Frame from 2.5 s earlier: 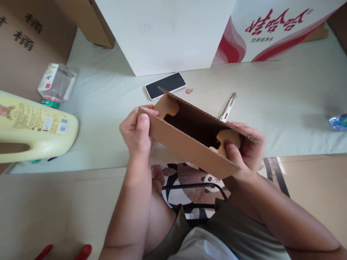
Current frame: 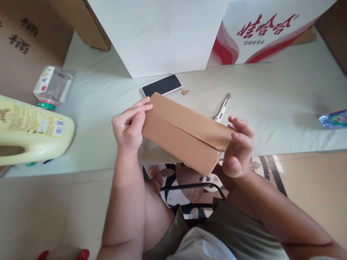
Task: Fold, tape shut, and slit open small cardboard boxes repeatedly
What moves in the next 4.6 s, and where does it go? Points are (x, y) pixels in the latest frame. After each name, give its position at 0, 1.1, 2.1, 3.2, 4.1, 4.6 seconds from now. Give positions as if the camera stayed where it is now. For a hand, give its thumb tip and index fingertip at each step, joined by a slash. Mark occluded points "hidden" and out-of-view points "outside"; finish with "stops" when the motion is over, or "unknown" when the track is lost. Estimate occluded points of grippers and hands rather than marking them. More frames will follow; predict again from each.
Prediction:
small brown cardboard box: (184, 133) (182, 133) (172, 120) (202, 116) (182, 138) (180, 134)
left hand: (143, 111)/(152, 106) (145, 111)/(152, 105) (124, 108)/(128, 103) unknown
right hand: (222, 160)/(224, 135) (210, 162)/(214, 141) (209, 153)/(207, 141) (221, 122)/(218, 96) (196, 137)/(185, 138) (213, 121)/(212, 112)

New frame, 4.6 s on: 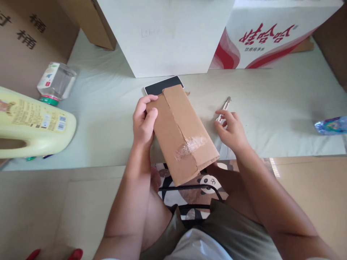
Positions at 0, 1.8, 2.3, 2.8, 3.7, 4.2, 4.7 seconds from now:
small brown cardboard box: (182, 134) (189, 123) (190, 122) (190, 123) (189, 122) (189, 122) (183, 122)
white utility knife: (223, 111) (303, 128) (249, 144) (267, 172) (255, 166) (240, 132) (234, 120)
left hand: (157, 107)/(156, 101) (161, 108)/(156, 98) (160, 109)/(156, 97) (162, 109)/(159, 98) (163, 108)/(159, 98) (160, 108)/(157, 97) (149, 104)/(147, 98)
right hand: (213, 123)/(213, 114) outside/(341, 134) unknown

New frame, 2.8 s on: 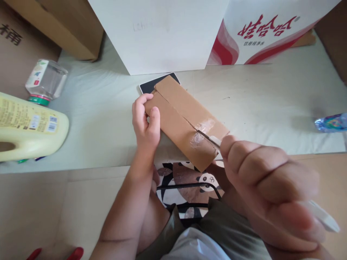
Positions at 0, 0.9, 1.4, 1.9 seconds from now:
white utility knife: (266, 179) (253, 171) (238, 132) (232, 118)
left hand: (155, 108)/(152, 97) (156, 107)/(153, 96) (153, 107)/(151, 96) (141, 103)/(140, 97)

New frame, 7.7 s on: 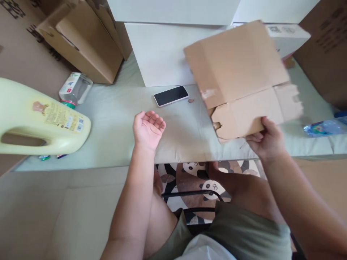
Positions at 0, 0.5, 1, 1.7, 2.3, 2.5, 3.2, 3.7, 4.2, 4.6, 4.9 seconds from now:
small brown cardboard box: (84, 45) (84, 45) (84, 45) (84, 45) (84, 57) (94, 55) (193, 139) (208, 136) (210, 126) stops
left hand: (142, 110)/(150, 113) (150, 108)/(157, 114) (146, 107)/(154, 112) (89, 128)/(95, 131) (86, 126)/(89, 130) (87, 127)/(89, 131) (123, 132)/(147, 116) (161, 138)/(186, 130) (170, 129)/(188, 125) (180, 129)/(184, 120) (186, 133)/(177, 106)

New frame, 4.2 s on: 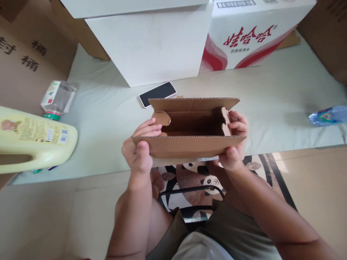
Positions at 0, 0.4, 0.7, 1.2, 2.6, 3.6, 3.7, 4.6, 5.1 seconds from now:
small brown cardboard box: (190, 130) (193, 130) (194, 130) (194, 133) (192, 132) (194, 133) (194, 134) (195, 131) (177, 119)
left hand: (137, 142)/(161, 134) (155, 138)/(160, 127) (162, 142)/(150, 112) unknown
right hand: (228, 149)/(224, 128) (228, 147)/(232, 124) (228, 145)/(234, 122) (228, 143)/(233, 127) (238, 127)/(241, 126) (249, 156)/(258, 120) (243, 157)/(254, 121) (238, 148)/(240, 116) (222, 144)/(220, 117)

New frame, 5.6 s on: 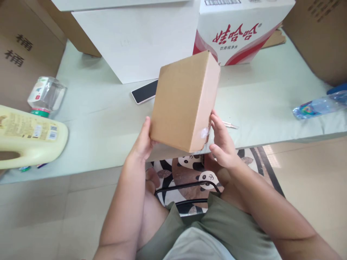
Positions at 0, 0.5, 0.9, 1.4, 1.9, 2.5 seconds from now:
small brown cardboard box: (184, 103) (196, 113) (178, 116) stops
white utility knife: (230, 125) (230, 125) (230, 125) (215, 122) (272, 141) (227, 165)
left hand: (149, 115)/(164, 122) (176, 129)/(177, 129) (175, 142)/(182, 126) (174, 142)/(181, 126) (179, 143)/(183, 126) (179, 143)/(184, 126)
right hand: (208, 147)/(211, 116) (215, 140)/(208, 126) (204, 134)/(194, 117) (216, 124)/(213, 118) (255, 133)/(263, 136) (207, 156)/(206, 158)

